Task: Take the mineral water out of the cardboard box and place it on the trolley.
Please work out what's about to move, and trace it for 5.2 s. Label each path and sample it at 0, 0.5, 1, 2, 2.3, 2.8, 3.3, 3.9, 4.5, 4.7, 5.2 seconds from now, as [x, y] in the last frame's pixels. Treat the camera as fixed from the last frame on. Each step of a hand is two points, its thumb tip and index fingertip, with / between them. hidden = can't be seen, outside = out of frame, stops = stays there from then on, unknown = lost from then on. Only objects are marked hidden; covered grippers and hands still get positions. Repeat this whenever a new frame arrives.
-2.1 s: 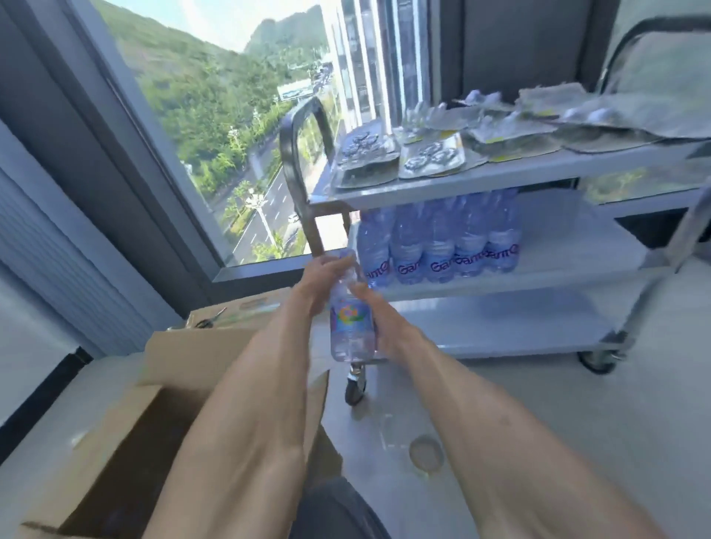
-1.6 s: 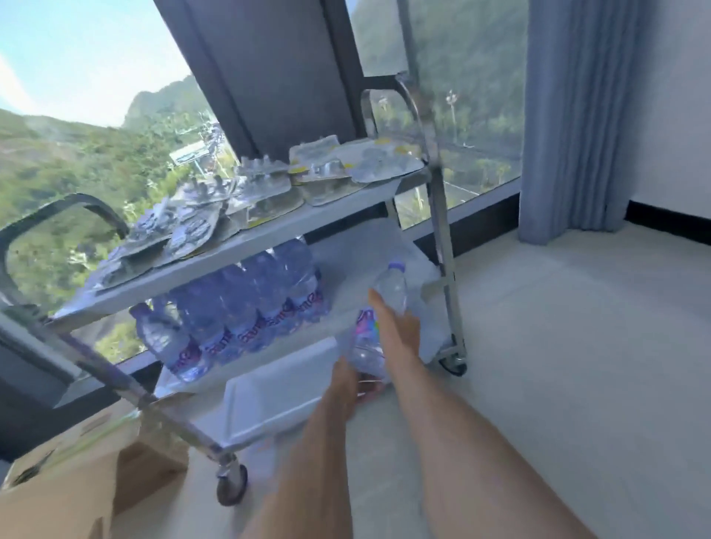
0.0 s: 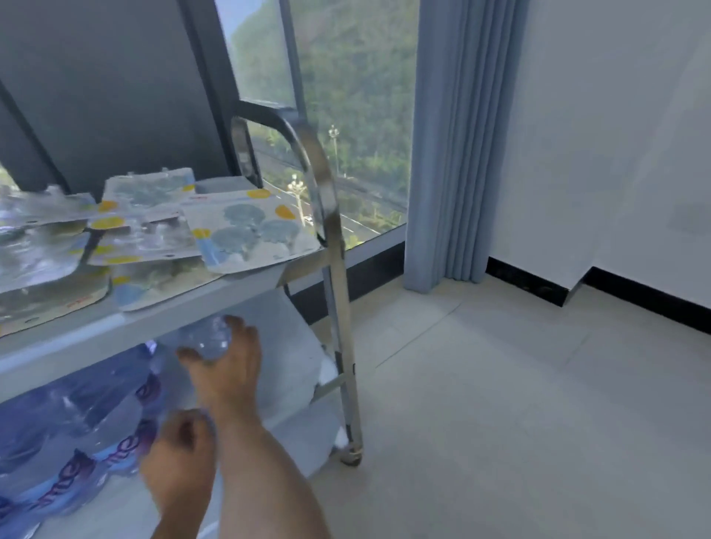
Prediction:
clear water bottle with blue label: hidden hidden hidden [182, 363] [175, 362] [167, 349] [166, 337] [164, 332] [157, 322] [157, 320] [156, 328]

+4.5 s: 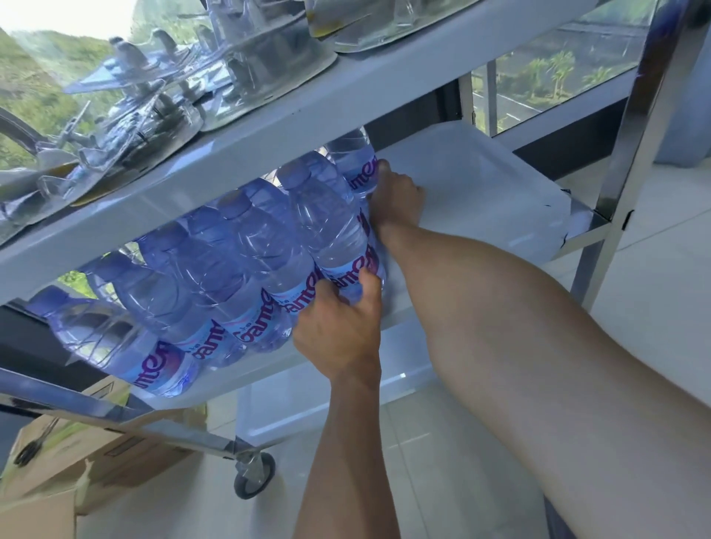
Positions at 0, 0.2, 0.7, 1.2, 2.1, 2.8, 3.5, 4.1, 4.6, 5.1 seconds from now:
left hand: [358, 267]/[344, 301] [359, 267]/[346, 299] [370, 281]/[329, 287] [377, 305]/[291, 270] outside outside outside outside unknown
right hand: [380, 185]/[382, 172] [380, 185]/[383, 168] [394, 200]/[378, 183] [400, 223]/[394, 191] [86, 533]/[68, 504] outside outside outside unknown

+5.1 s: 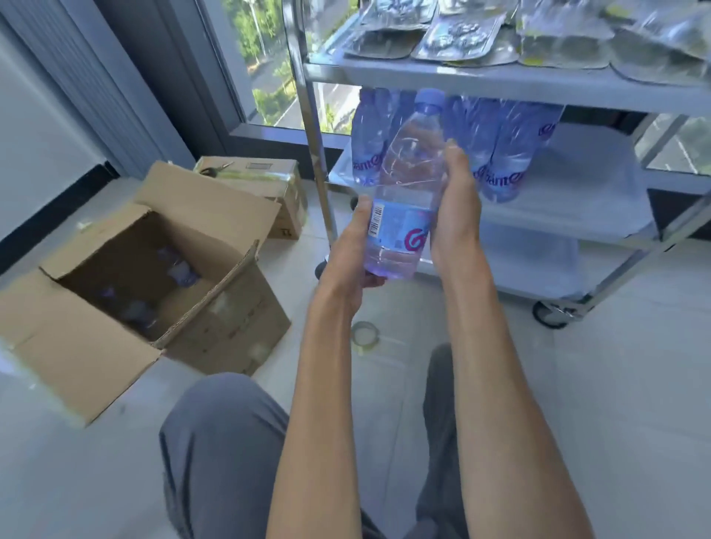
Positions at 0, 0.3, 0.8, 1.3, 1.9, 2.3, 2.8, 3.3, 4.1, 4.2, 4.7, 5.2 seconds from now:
clear water bottle with blue label: [407, 191] [515, 229] [540, 215] [518, 192] [570, 132] [561, 139] [555, 144] [546, 140] [556, 137] stops
left hand: [371, 198]/[401, 222] [439, 238]/[480, 267] [520, 263]/[505, 255] [488, 224]/[488, 223] [532, 113]/[514, 116] [543, 122]/[517, 113] [540, 122]/[517, 115] [538, 124]/[515, 117] [505, 203]/[493, 155] [477, 202]/[461, 158] [194, 238]/[147, 229] [132, 255]/[128, 256]
right hand: [443, 140]/[407, 143] [536, 194]/[530, 191] [553, 153]/[535, 176] [514, 147]/[518, 164] [548, 130]/[570, 125] [544, 153]/[565, 139] [542, 168]/[555, 168] [535, 153]/[552, 155] [528, 197]/[556, 182] [511, 199]/[536, 185] [253, 193]/[246, 187] [205, 285]/[213, 281]

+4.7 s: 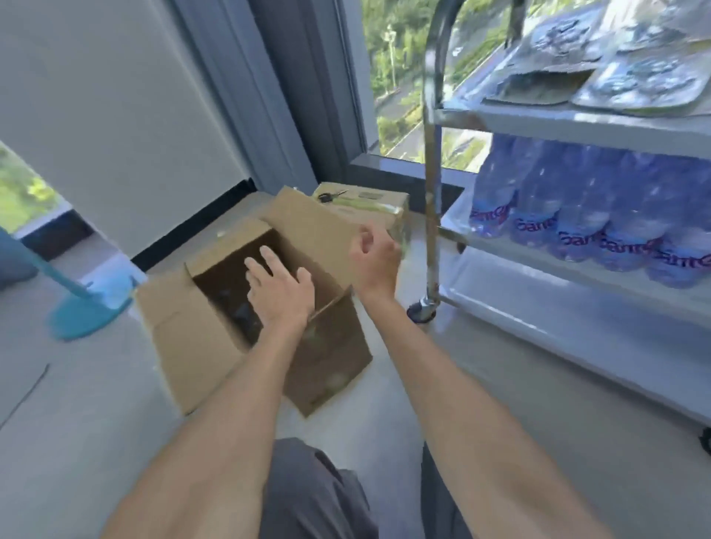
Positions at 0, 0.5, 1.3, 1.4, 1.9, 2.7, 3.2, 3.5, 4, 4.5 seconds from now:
clear water bottle with blue label: [241, 315] [235, 306] [228, 295] [244, 307] [265, 290] [352, 270] [576, 276] [695, 305] outside outside
left hand: [299, 271]/[262, 257] [248, 269]/[245, 269] [251, 288]/[223, 287] [242, 286]/[219, 292] [230, 282]/[234, 285] [339, 187]/[329, 208] [594, 206]/[568, 218] [688, 223]/[691, 251] outside/[706, 204] outside/[705, 185]
right hand: [361, 239]/[355, 231] [300, 309]/[307, 305] [292, 313]/[300, 303] [294, 310]/[302, 301] [301, 284]/[307, 286] [360, 256]/[340, 284] [583, 245]/[541, 260] [654, 281]/[648, 286] outside outside

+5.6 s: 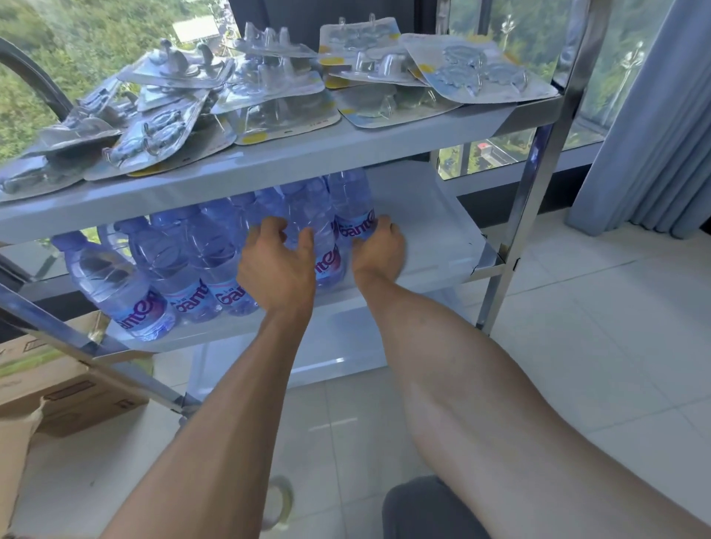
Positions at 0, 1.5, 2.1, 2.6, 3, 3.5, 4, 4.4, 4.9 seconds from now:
clear water bottle with blue label: outside outside outside outside outside outside outside [146, 319] [303, 285]
left hand: [303, 227]/[281, 222] outside outside outside unknown
right hand: [363, 235]/[377, 226] [97, 426]/[96, 410] outside outside outside outside outside [30, 298]/[73, 298] [250, 257]/[291, 228]

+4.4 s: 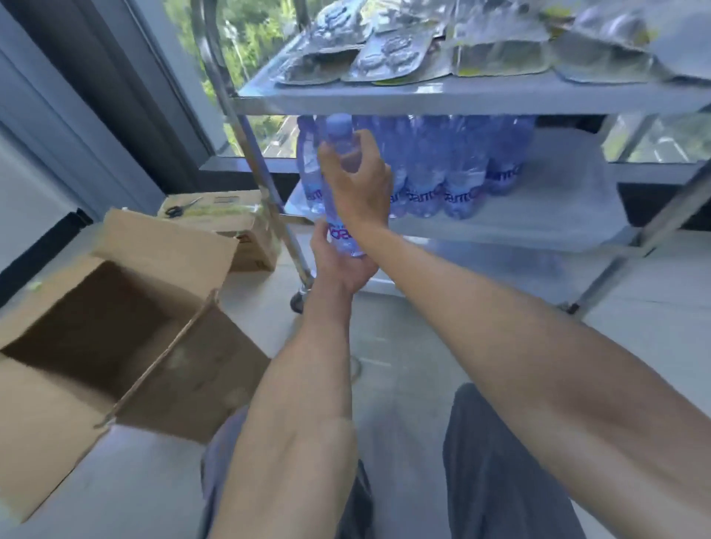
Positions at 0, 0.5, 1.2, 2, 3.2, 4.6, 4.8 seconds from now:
clear water bottle with blue label: [345, 189] [460, 200] [549, 169] [519, 163] [415, 165] stops
left hand: [338, 213]/[360, 212] [447, 225]/[465, 231] [504, 214]/[514, 218] [383, 191]/[377, 196] [333, 185]/[316, 173] [247, 272]/[252, 275] [245, 251]/[253, 255]
right hand: [325, 145]/[342, 153] [435, 164]/[463, 154] [523, 169]/[556, 138] [552, 138]/[543, 143] [349, 190]/[348, 197] [275, 272]/[268, 281] [282, 274]/[280, 277]

